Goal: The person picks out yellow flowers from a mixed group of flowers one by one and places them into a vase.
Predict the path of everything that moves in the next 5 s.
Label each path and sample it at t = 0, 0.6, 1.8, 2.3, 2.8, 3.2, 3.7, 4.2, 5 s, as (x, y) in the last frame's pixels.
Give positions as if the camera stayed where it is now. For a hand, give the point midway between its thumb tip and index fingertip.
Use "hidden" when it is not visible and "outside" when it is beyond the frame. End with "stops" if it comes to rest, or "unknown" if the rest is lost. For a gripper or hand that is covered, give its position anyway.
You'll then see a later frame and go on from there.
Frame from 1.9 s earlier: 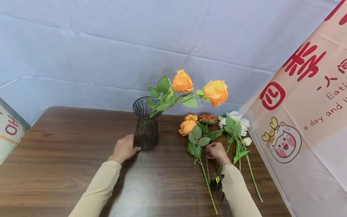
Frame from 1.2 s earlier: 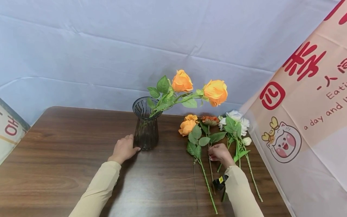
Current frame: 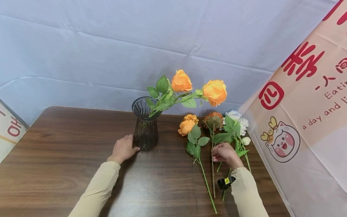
dark orange sunflower: (214, 122) (215, 118) (215, 116) (217, 118) (223, 121) (228, 123) (229, 122) (233, 121) (233, 111)
right hand: (216, 153) (216, 151) (209, 148) (208, 149) (208, 150) (208, 148) (207, 146) (209, 143) (204, 133)

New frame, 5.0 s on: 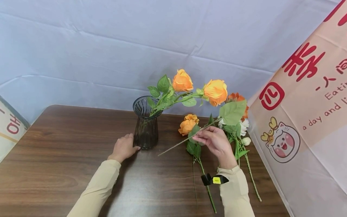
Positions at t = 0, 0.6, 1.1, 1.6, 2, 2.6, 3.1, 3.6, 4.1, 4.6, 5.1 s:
dark orange sunflower: (234, 111) (235, 98) (236, 93) (238, 93) (239, 93) (240, 93) (240, 92) (238, 89) (234, 87) (229, 84) (225, 83)
right hand: (205, 132) (202, 119) (202, 111) (206, 108) (202, 103) (198, 104) (196, 103) (193, 102) (189, 101) (186, 101) (185, 101)

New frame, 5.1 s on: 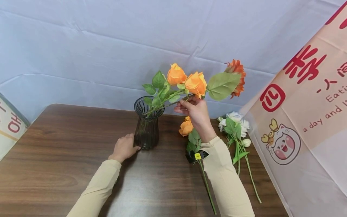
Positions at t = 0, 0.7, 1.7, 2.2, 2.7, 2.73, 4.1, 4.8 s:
dark orange sunflower: (226, 84) (220, 82) (208, 83) (203, 85) (206, 80) stops
right hand: (185, 101) (182, 102) (175, 105) (172, 108) (171, 110) (171, 111) (185, 124) (199, 133)

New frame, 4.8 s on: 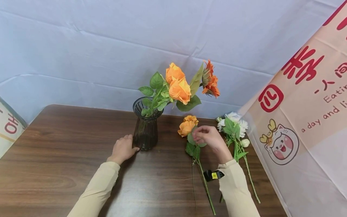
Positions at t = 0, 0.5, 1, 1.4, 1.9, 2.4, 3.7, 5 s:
large yellow-orange rose: (193, 144) (193, 144) (193, 144) (193, 144) (195, 143) (198, 142) (208, 135) (221, 136)
right hand: (198, 133) (204, 142) (204, 154) (203, 162) (203, 162) (205, 162) (214, 155) (216, 150)

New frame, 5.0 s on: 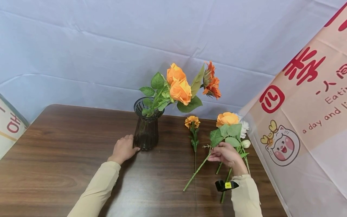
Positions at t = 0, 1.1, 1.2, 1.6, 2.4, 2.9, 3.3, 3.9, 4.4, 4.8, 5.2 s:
large yellow-orange rose: (221, 136) (224, 137) (223, 137) (225, 133) (226, 122) (228, 111) (228, 102) (228, 97) (227, 96) (227, 93) (225, 90)
right hand: (217, 150) (214, 149) (214, 148) (215, 145) (215, 132) (217, 120) (214, 111) (208, 104) (203, 100) (201, 96) (199, 94)

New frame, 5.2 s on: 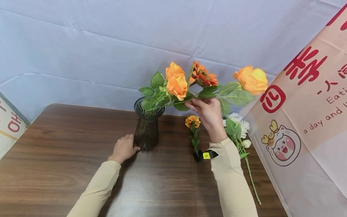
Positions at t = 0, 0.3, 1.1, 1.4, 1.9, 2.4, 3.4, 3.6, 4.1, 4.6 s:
large yellow-orange rose: (225, 90) (221, 88) (215, 86) (212, 85) (208, 86) (202, 87) (196, 89) (193, 90) stops
right hand: (198, 93) (194, 94) (187, 96) (185, 95) (184, 93) (179, 95) (171, 101) (170, 104) (167, 108) (170, 108)

